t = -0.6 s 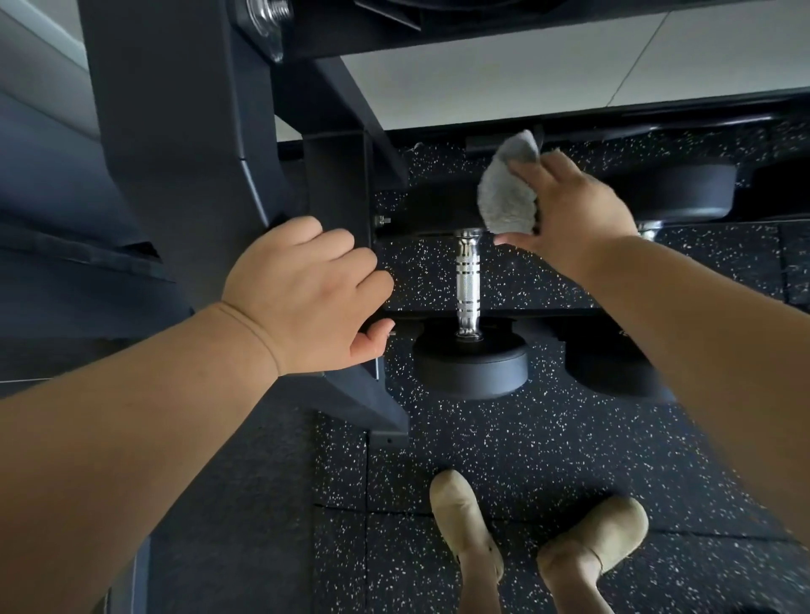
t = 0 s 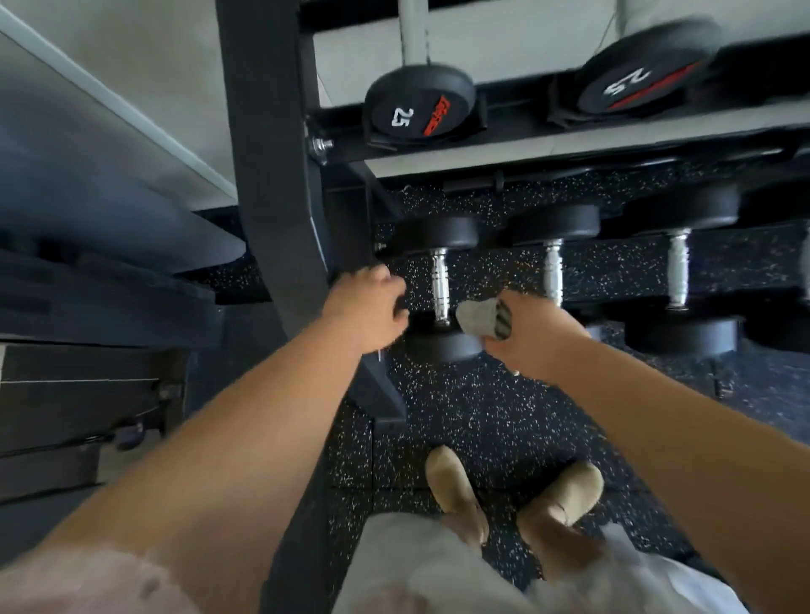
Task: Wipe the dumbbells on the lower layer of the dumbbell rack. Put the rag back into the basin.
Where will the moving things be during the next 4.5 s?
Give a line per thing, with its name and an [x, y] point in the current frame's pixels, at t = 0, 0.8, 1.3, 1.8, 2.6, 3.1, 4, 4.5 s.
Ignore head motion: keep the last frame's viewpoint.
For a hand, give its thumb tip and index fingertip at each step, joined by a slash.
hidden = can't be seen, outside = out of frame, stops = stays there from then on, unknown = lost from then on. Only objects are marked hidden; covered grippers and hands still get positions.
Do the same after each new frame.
left hand: [407, 309]/[396, 292] [583, 47]/outside unknown

